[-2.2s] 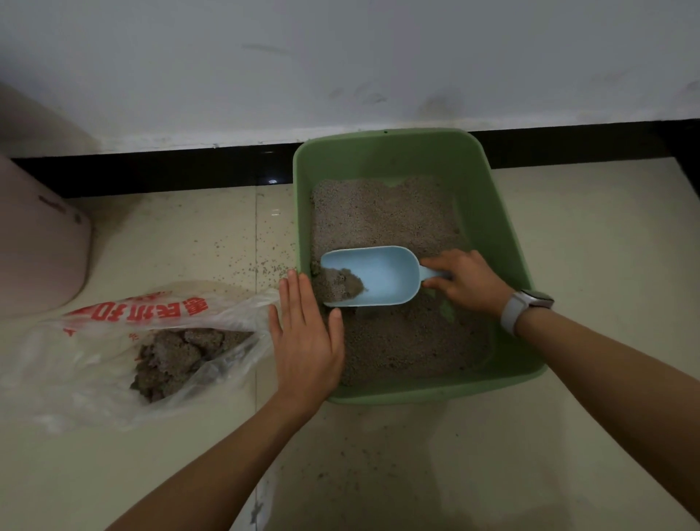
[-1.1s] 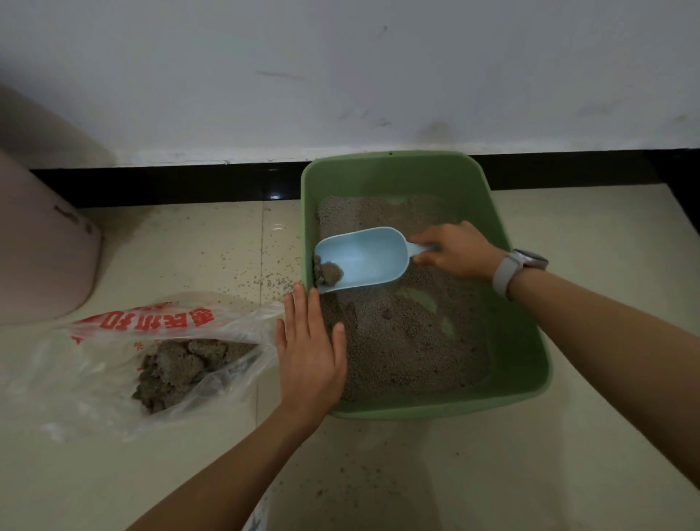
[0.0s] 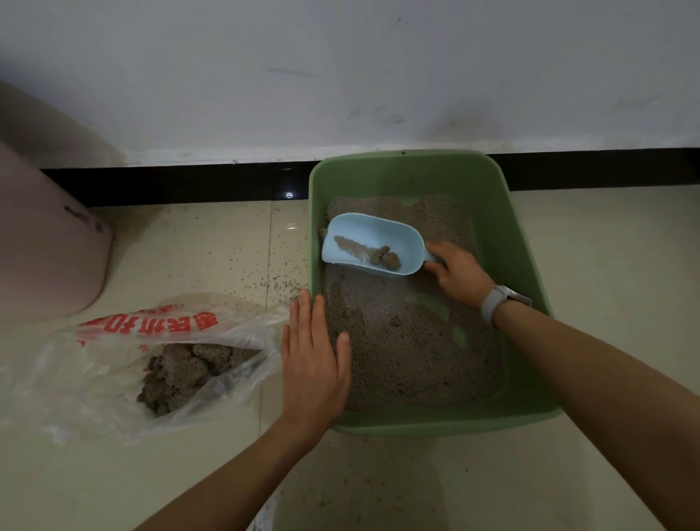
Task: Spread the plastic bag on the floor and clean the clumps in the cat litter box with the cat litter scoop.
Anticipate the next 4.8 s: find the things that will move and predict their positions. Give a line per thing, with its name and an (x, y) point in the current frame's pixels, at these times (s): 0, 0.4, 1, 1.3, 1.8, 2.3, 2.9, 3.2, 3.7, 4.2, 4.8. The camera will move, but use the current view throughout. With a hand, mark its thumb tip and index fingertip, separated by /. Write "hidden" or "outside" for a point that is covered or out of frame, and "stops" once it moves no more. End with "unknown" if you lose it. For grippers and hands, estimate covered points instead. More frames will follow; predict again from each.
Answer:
light blue litter scoop: (376, 244) (375, 240) (403, 262) (408, 294) (401, 300) (396, 273) (201, 361) (154, 356) (209, 271) (460, 312) (463, 335)
left hand: (341, 331)/(318, 295) (342, 330)/(319, 294) (339, 332)/(306, 294) (341, 333)/(308, 292) (339, 332)/(308, 293) (305, 340)/(291, 310) (58, 360)/outside (32, 360)/(37, 387) (81, 356)/(45, 332) (334, 351)/(298, 309) (339, 352)/(302, 311)
right hand: (425, 263)/(417, 247) (424, 250)/(416, 240) (464, 265)/(451, 249) (470, 288)/(446, 263) (460, 300)/(444, 282) (453, 293)/(445, 276) (251, 326)/(240, 304) (191, 319)/(187, 305) (280, 273)/(288, 250) (535, 324)/(517, 296) (557, 357)/(527, 325)

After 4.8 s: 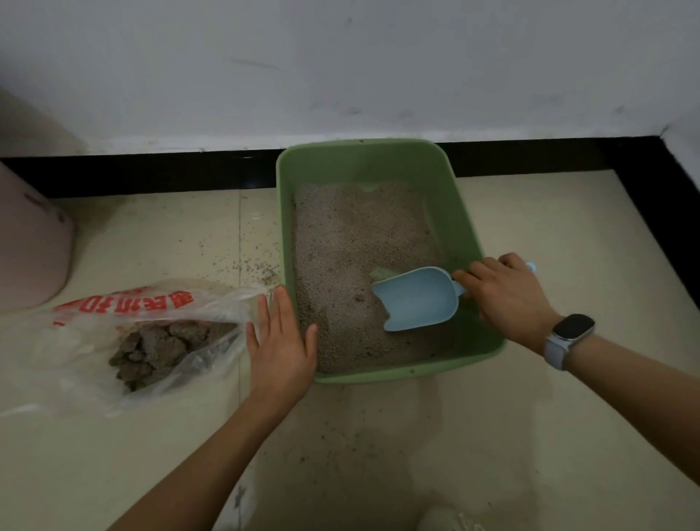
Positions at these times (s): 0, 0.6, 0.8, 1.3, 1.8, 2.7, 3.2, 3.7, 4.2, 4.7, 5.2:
light blue litter scoop: (419, 298) (409, 288) (399, 288) (387, 277) (373, 244) (361, 243) (353, 297) (365, 255) (380, 265) (386, 270) (388, 250)
left hand: (311, 316)/(275, 283) (311, 319)/(276, 283) (310, 319)/(275, 283) (310, 319)/(276, 285) (312, 319)/(277, 285) (310, 321)/(276, 285) (310, 321)/(277, 284) (310, 322)/(277, 286) (311, 322)/(277, 284) (313, 316)/(277, 284) (309, 269)/(275, 243)
right hand: (494, 308)/(469, 284) (463, 289)/(453, 275) (447, 285)/(437, 268) (436, 282)/(426, 265) (420, 264)/(417, 249) (408, 262)/(402, 249) (399, 286)/(385, 268) (412, 278)/(406, 263) (439, 249)/(419, 234) (434, 231)/(407, 224) (418, 199)/(392, 201)

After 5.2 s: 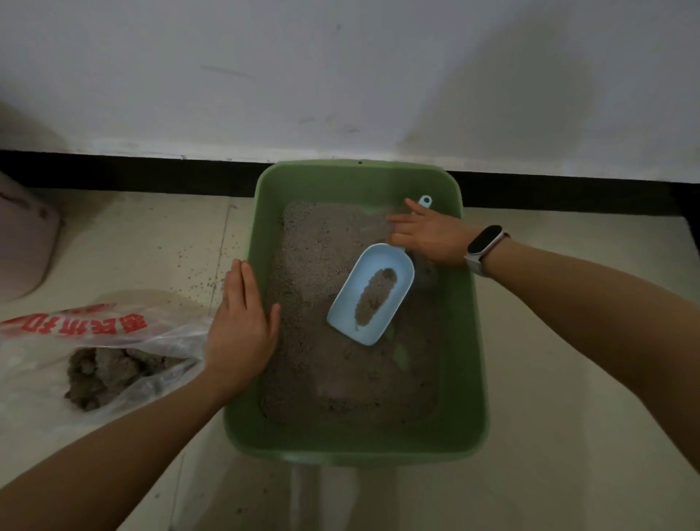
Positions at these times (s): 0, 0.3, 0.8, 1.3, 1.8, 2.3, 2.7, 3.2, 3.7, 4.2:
light blue litter scoop: (374, 292) (377, 304) (353, 337) (328, 321) (121, 371) outside outside outside (58, 326) (553, 421)
clear plastic bag with red print: (103, 365) (103, 365) (103, 365) (103, 365) (103, 365) (97, 367) (86, 373) (83, 373) (99, 367) (96, 371)
left hand: (275, 309)/(242, 275) (278, 303)/(244, 262) (276, 303)/(242, 272) (264, 294)/(246, 263) (88, 311)/(78, 277) outside outside outside (90, 392)/(96, 357) (315, 426)/(305, 403)
right hand: (416, 239)/(387, 235) (414, 255)/(386, 253) (398, 285)/(368, 280) (408, 279)/(376, 268) (325, 295)/(304, 278) (182, 338)/(171, 318) (139, 357)/(120, 345) (106, 336)/(98, 330) (300, 306)/(320, 288) (535, 440)/(549, 433)

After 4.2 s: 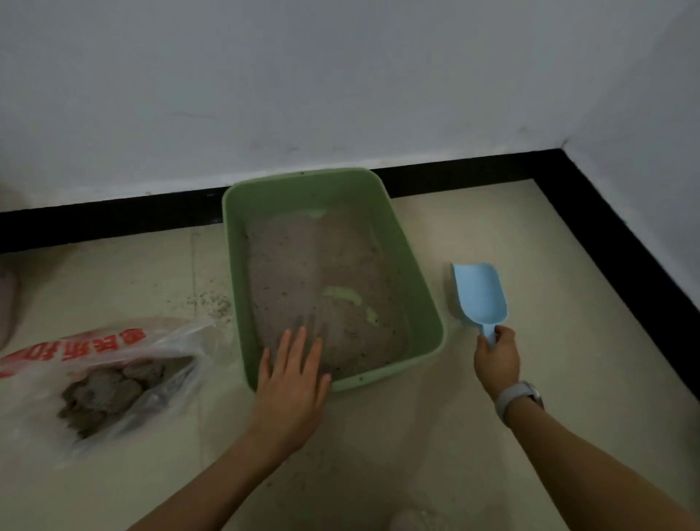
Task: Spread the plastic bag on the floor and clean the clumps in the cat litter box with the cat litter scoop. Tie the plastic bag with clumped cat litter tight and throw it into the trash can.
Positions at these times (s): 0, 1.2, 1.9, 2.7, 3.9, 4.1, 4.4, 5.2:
light blue litter scoop: (480, 294) (450, 305) stops
clear plastic bag with red print: (109, 385) (109, 385) outside (66, 393) (90, 395) (88, 402) (91, 398) (77, 407)
left hand: (324, 362)/(308, 364) (33, 395)/outside outside outside/(13, 358) (36, 356)/(62, 360) (51, 361)/(64, 377) (52, 370)/(44, 354) (49, 367)/(55, 382)
right hand: (482, 337)/(490, 332) (169, 368)/(157, 311) outside/(16, 302) (59, 313)/(70, 315) (94, 316)/(87, 341) (73, 336)/(74, 322) (90, 323)/(99, 331) (64, 356)/(69, 357)

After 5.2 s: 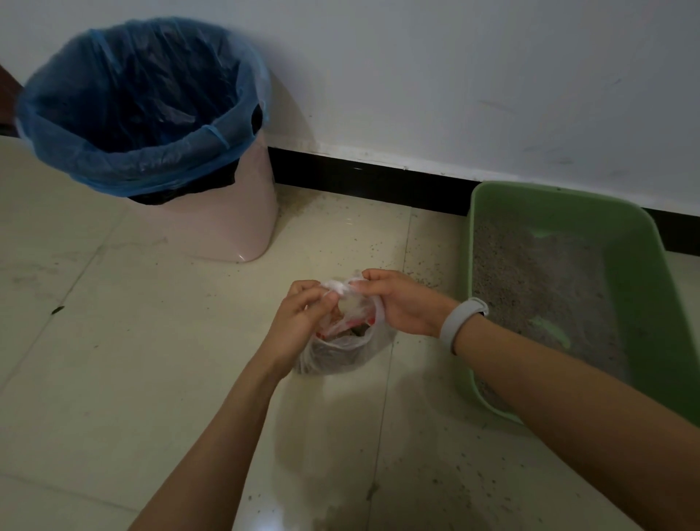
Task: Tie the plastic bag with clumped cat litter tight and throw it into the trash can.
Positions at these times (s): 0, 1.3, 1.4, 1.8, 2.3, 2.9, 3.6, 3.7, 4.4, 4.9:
clear plastic bag with red print: (343, 334) (338, 337) (341, 339) (349, 342) (341, 337) (353, 342) (353, 342) (348, 346) (339, 356) (339, 355)
left hand: (335, 291)/(341, 307) (311, 326)/(299, 314) (311, 336)/(315, 326) (318, 297)/(327, 315) (355, 312)/(345, 312) (343, 307)/(353, 316) (324, 344)/(339, 332) (327, 334)/(333, 330) (331, 341)/(331, 334) (297, 371)/(308, 362)
right hand: (345, 287)/(350, 290) (384, 274)/(381, 274) (369, 288)/(366, 283) (388, 298)/(382, 313) (369, 289)/(362, 296) (375, 300)/(369, 308) (367, 316)/(349, 308) (360, 329)/(348, 327) (333, 328)/(335, 330) (372, 320)/(380, 330)

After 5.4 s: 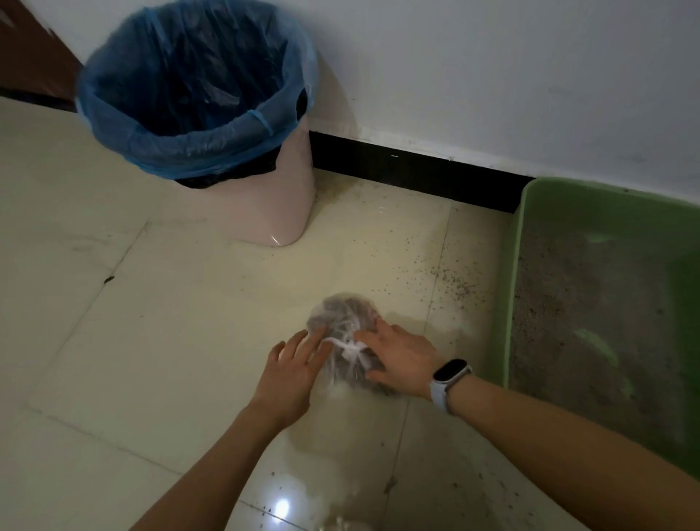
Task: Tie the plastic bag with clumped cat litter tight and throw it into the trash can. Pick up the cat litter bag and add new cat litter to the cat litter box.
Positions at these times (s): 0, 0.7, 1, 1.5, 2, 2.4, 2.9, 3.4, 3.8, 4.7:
clear plastic bag with red print: (350, 342) (319, 274) outside (186, 83) (195, 110) hidden hidden hidden hidden hidden
left hand: (294, 396)/(322, 344) (127, 205)/(158, 174) outside (106, 87)/(61, 60) (96, 83)/(68, 66) outside unknown
right hand: (366, 368)/(355, 332) (336, 220)/(345, 205) outside (198, 63)/(210, 69) (197, 105)/(203, 110) outside unknown

